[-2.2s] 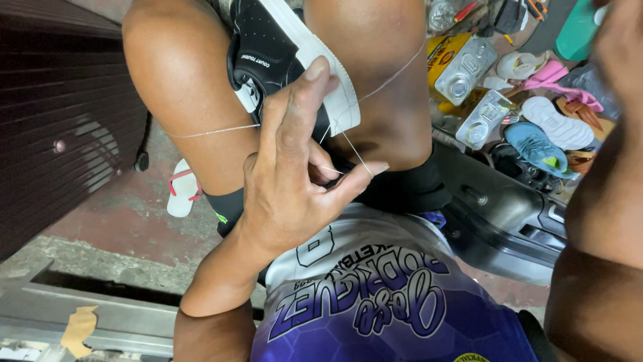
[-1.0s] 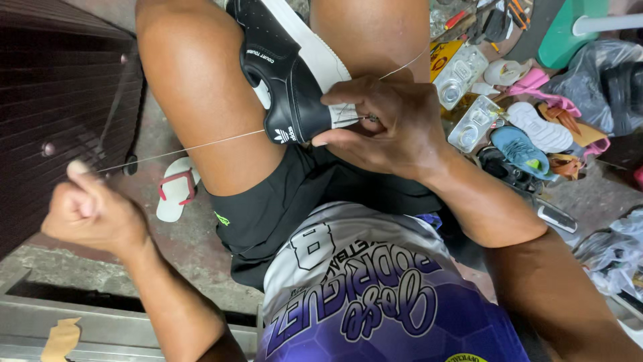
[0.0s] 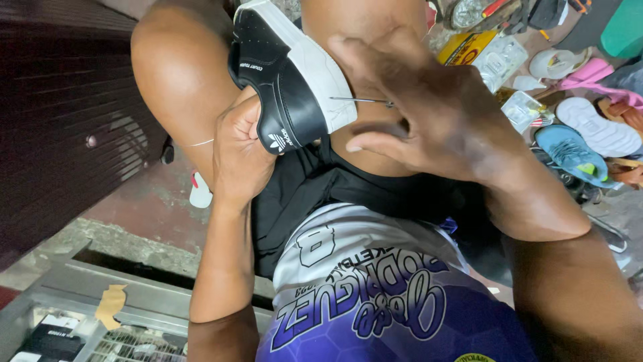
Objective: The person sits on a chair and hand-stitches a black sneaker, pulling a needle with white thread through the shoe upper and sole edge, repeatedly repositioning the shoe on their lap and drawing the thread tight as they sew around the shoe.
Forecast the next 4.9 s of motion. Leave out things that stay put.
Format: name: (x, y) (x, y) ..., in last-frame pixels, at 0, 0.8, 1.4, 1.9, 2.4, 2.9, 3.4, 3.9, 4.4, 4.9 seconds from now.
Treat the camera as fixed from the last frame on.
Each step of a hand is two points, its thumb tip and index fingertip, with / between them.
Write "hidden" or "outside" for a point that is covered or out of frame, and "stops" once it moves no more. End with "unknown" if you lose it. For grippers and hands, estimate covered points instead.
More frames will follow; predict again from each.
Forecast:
black sneaker with white sole: (279, 72) (281, 80) (262, 70) (273, 76) (274, 71) (266, 45) (264, 50) (258, 57) (261, 57) (279, 63)
stitching awl needle: (382, 102) (363, 122) (317, 98) (363, 54) (358, 80) (353, 102) (349, 122) (338, 124) (344, 120) (368, 120)
white thread: (204, 142) (204, 142) (204, 143) (206, 143) (315, 34) (408, 56) (372, 82) stops
left hand: (292, 125)/(292, 125) (301, 128)/(303, 114) (288, 119)/(273, 134) (285, 124)/(260, 142) (278, 131)/(285, 88) (284, 118)/(280, 96) (281, 126)/(280, 94) (283, 130)/(280, 105) (300, 132)/(287, 125) (322, 125)/(277, 144)
right hand: (355, 142)/(352, 48) (320, 124)/(340, 129) (272, 90)/(307, 109) (326, 55)/(340, 84) (365, 41)/(368, 64) outside (359, 127)/(339, 108) (355, 129)/(333, 112) (373, 135)/(344, 112) (381, 152)/(352, 114)

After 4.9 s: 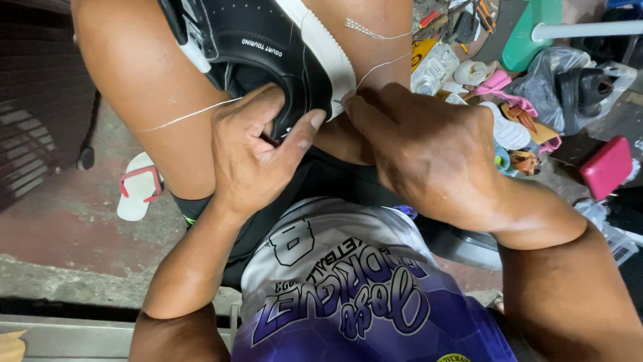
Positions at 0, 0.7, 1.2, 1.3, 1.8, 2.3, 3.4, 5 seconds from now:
black sneaker with white sole: (273, 45) (287, 55) (336, 57) (340, 49) (289, 52) (273, 58) (279, 52) (267, 47)
stitching awl needle: (366, 109) (395, 111) (442, 101) (448, 97) (423, 112) (355, 113) (399, 113) hidden
white thread: (196, 113) (216, 139) (298, 158) (302, 159) (181, 150) (178, 149) (373, 101) (338, 135)
left hand: (316, 114)/(268, 134) (119, 144)/(119, 148) (256, 186)/(237, 187) (236, 208)/(230, 206) (303, 112)/(304, 98) (289, 114)/(276, 126) (265, 122)/(257, 107) (356, 160)/(319, 53)
right hand: (376, 140)/(353, 101) (375, 105)/(387, 103) (416, 104)/(425, 105) (420, 104)/(428, 101) (397, 110)/(399, 110) (360, 122)/(364, 109) (413, 121)/(457, 100) unknown

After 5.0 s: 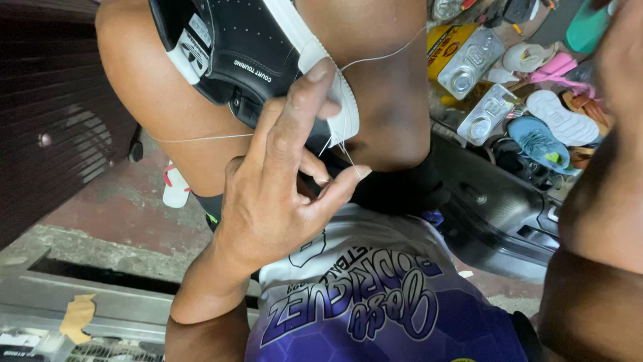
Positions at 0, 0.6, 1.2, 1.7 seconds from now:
black sneaker with white sole: (261, 62) (268, 64) (267, 71) (275, 75)
stitching awl needle: hidden (407, 140) (366, 133) (380, 128)
white thread: (340, 149) (361, 134) (210, 151) (191, 156)
left hand: (362, 172)/(310, 68) (259, 147)/(248, 143) (98, 146)/(91, 192) (301, 133)/(275, 134)

